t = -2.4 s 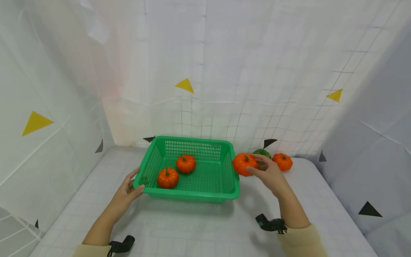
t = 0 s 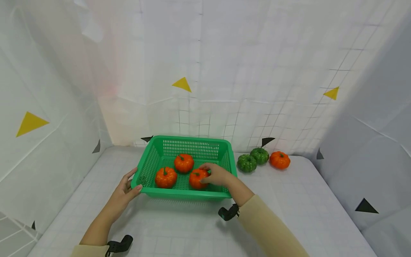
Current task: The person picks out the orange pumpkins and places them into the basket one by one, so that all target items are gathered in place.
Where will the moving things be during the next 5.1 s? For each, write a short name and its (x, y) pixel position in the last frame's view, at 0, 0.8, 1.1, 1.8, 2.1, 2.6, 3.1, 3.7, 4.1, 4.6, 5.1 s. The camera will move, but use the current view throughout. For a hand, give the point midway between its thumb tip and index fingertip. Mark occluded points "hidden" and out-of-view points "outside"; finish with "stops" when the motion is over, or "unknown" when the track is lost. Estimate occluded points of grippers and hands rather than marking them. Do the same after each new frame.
right hand: (203, 175) (204, 176) (204, 177) (204, 173) (205, 171) (216, 168) (233, 167) (255, 165) (270, 164) (286, 164) (290, 160)

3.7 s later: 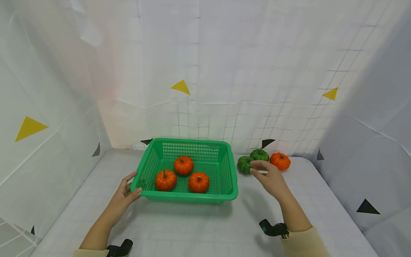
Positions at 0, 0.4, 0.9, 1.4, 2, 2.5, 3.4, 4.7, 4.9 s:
right hand: (254, 167) (270, 165) (286, 165) (290, 161) (289, 158) (289, 159) (289, 160) (286, 164) (283, 165)

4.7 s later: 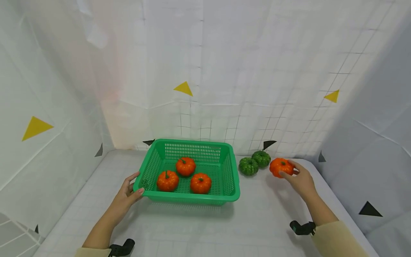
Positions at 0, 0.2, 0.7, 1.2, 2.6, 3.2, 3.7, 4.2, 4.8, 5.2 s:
orange pumpkin: (281, 168) (278, 169) (269, 169) (256, 165) (225, 157) (217, 157) (211, 158) (207, 162) (206, 164) (205, 164)
right hand: (288, 165) (285, 166) (275, 166) (262, 162) (230, 153) (221, 152) (214, 153) (210, 158) (209, 160) (209, 161)

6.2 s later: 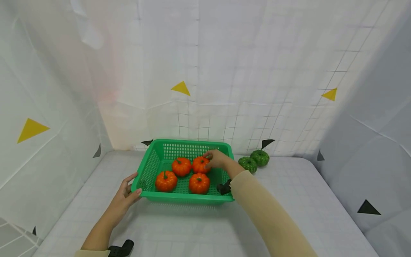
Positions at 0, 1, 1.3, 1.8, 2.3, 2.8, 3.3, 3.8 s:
right hand: (207, 162) (217, 154) (222, 156) (230, 160) (241, 164) (251, 168) (261, 174) (270, 179)

